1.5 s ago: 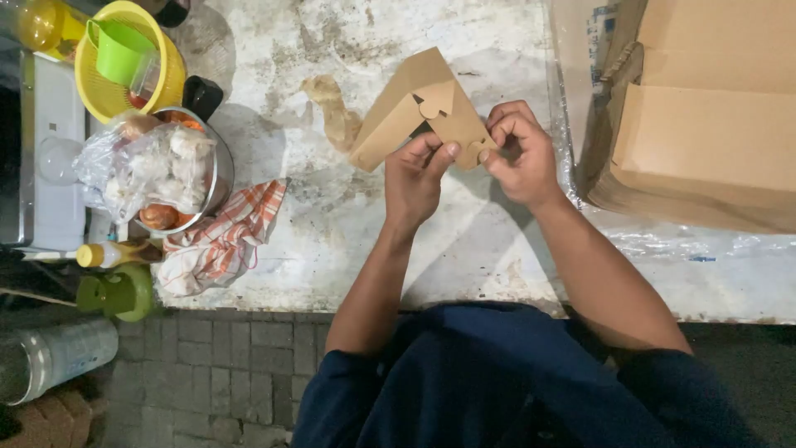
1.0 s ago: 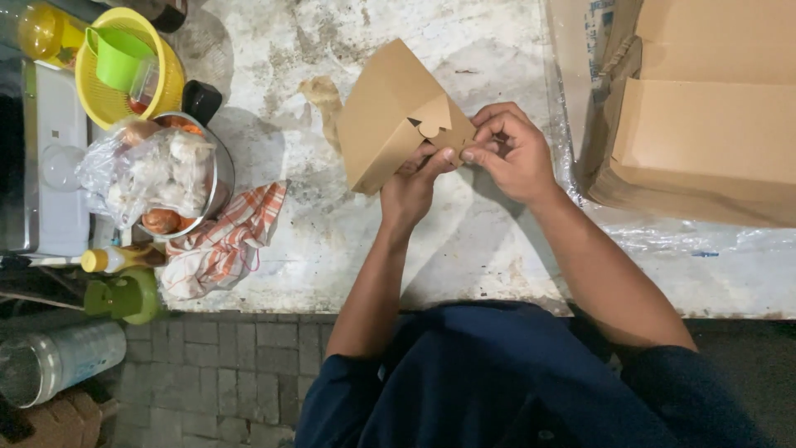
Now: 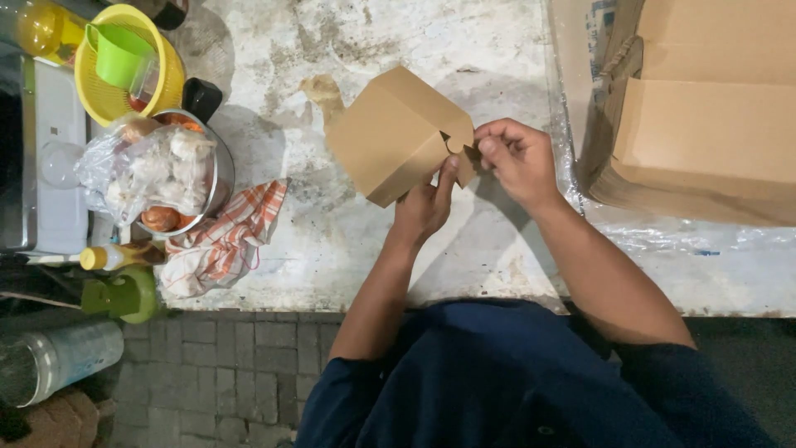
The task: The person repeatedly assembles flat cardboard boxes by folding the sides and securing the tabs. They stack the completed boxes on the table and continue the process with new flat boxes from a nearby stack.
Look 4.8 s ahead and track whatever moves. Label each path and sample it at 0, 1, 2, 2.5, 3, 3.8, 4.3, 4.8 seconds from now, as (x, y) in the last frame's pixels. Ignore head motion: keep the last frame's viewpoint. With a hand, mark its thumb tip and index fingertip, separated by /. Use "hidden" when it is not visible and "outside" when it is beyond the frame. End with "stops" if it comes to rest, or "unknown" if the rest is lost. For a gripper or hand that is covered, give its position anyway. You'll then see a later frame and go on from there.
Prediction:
brown cardboard food box: (402, 134) (419, 126) (413, 156) (404, 125) (430, 104) (479, 131) (440, 107) (439, 107)
left hand: (469, 142)/(454, 155) (461, 163)/(455, 154) (492, 145)/(472, 171) (456, 163)/(464, 112) (347, 140)/(309, 131) (420, 192)/(430, 160) (438, 176)/(402, 133) (443, 176)/(407, 131)
right hand: (480, 135)/(475, 135) (478, 146)/(490, 149) (482, 138)/(468, 114) (462, 194)/(466, 95) (504, 121)/(498, 69) (518, 106)/(519, 90) (450, 173)/(450, 149) (454, 161)/(448, 148)

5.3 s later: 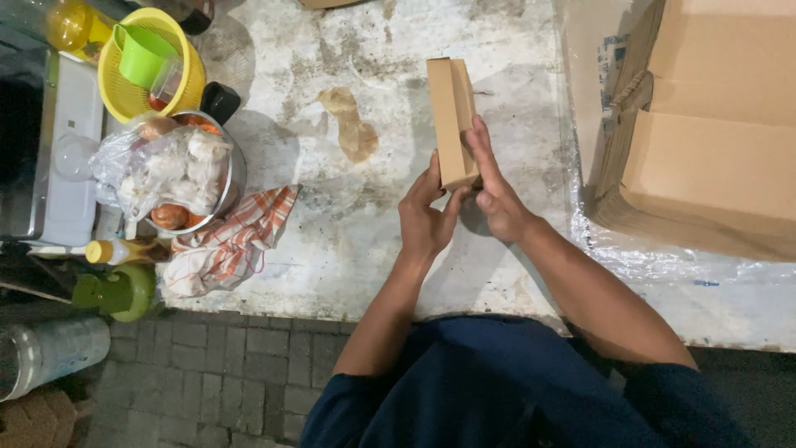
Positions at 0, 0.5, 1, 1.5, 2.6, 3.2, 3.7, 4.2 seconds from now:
brown cardboard food box: (454, 122) (424, 121) outside outside hidden hidden hidden hidden
brown cardboard food box: (729, 117) (729, 117) (729, 117) (729, 117) (745, 77) (748, 118) outside (428, 123)
left hand: (464, 189)/(434, 151) (411, 178)/(385, 138) unknown
right hand: (479, 194)/(466, 129) (451, 205)/(474, 143) (455, 197)/(441, 186) (447, 190)/(443, 195) (465, 188)/(464, 191) (441, 191)/(445, 195) (453, 178)/(454, 183) (501, 113)/(471, 130)

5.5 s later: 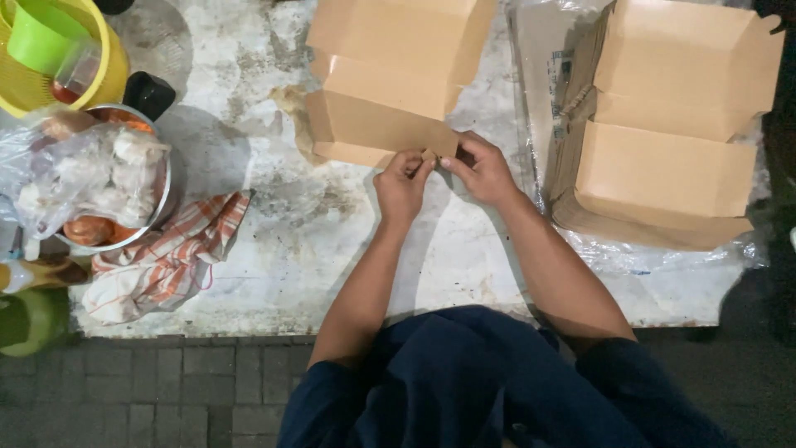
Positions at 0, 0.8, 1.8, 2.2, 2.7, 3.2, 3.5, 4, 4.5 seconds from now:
brown cardboard food box: (392, 77) (379, 95) (386, 85) (439, 69) (446, 73) (450, 80) (445, 77) (423, 82) (426, 82)
left hand: (431, 162)/(421, 154) (431, 163)/(430, 155) (426, 168)/(436, 147) (361, 149)/(337, 133) (397, 141)/(401, 143) (409, 157)/(413, 158) (406, 158)/(412, 159) (416, 166)/(421, 168) (424, 168)/(430, 171)
right hand: (442, 159)/(441, 138) (444, 156)/(443, 141) (436, 156)/(446, 152) (494, 127)/(501, 112) (448, 151)/(454, 138) (423, 184)/(431, 165) (441, 170)/(445, 168) (438, 165)/(434, 159) (433, 167)/(436, 161)

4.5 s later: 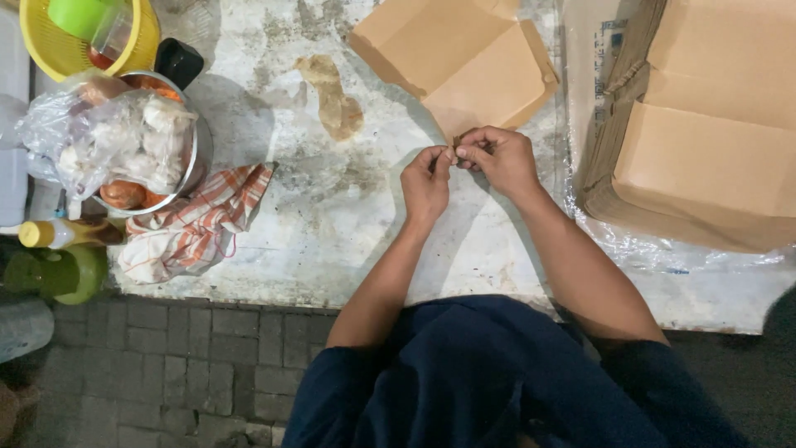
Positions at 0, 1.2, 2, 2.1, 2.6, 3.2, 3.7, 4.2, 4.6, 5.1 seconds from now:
brown cardboard food box: (455, 57) (461, 56) (467, 55) (466, 55) (464, 59) (462, 58) (475, 59) (464, 58) (472, 58) (456, 56)
left hand: (447, 149)/(453, 153) (457, 155)/(435, 142) (454, 158)/(434, 142) (453, 157)/(435, 143) (457, 160)/(436, 146) (453, 158)/(425, 144) (455, 161)/(432, 144) (452, 154)/(440, 151) (451, 158)/(440, 147) (448, 156)/(433, 143)

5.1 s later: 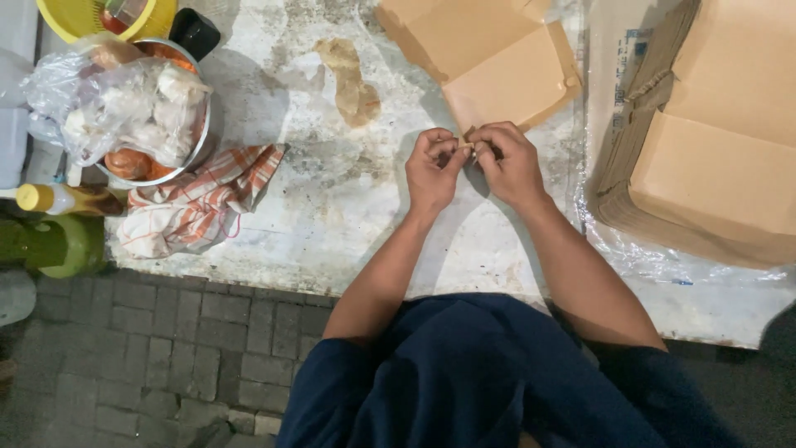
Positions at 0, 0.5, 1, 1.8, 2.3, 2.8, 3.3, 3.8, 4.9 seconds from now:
brown cardboard food box: (483, 50) (465, 55) (454, 63) (463, 56) (472, 53) (472, 53) (495, 56) (499, 57) (449, 69)
left hand: (465, 150)/(450, 136) (472, 153)/(455, 138) (467, 153)/(447, 136) (462, 154)/(443, 136) (468, 155)/(450, 139) (466, 153)/(452, 145) (475, 153)/(473, 146) (451, 142)/(451, 135) (425, 139)/(406, 122)
right hand: (478, 143)/(470, 137) (480, 142)/(478, 147) (494, 138)/(487, 132) (471, 144)/(470, 144) (478, 142)/(474, 142) (476, 148)/(468, 140) (477, 147)/(474, 135) (467, 152)/(466, 140) (488, 143)/(498, 129)

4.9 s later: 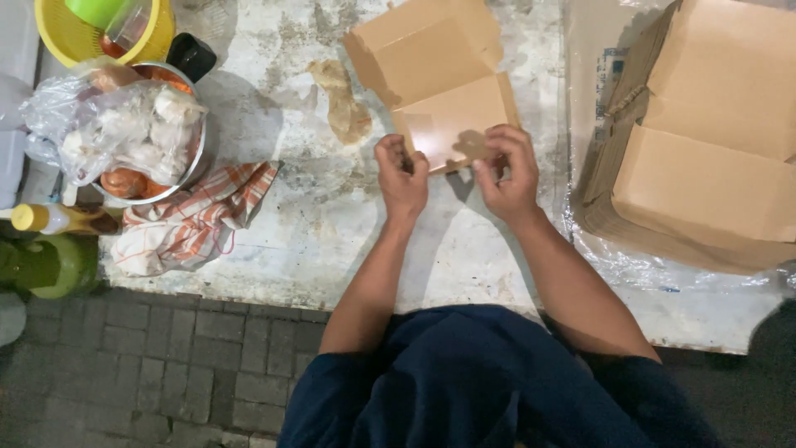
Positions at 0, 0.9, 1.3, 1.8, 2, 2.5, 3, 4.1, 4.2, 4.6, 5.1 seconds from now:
brown cardboard food box: (438, 87) (430, 127) (440, 79) (471, 112) (474, 110) (496, 112) (521, 123) (530, 134) (530, 134) (510, 127) (443, 124)
left hand: (417, 154)/(399, 138) (466, 187)/(467, 162) (458, 187)/(438, 181) (431, 154)/(416, 151) (426, 150)/(414, 140) (442, 151)/(451, 145) (460, 159)/(467, 160) (459, 163)/(462, 160) (459, 163)/(461, 160) (453, 161)/(422, 125) (383, 133)/(377, 102)
right hand: (477, 157)/(486, 143) (483, 148)/(487, 146) (467, 153)/(475, 148) (463, 159)/(464, 151) (466, 153)/(466, 146) (466, 156)/(469, 153) (472, 159)/(477, 155) (464, 166)/(474, 163) (465, 166)/(476, 162) (461, 176)/(449, 152) (522, 129)/(545, 105)

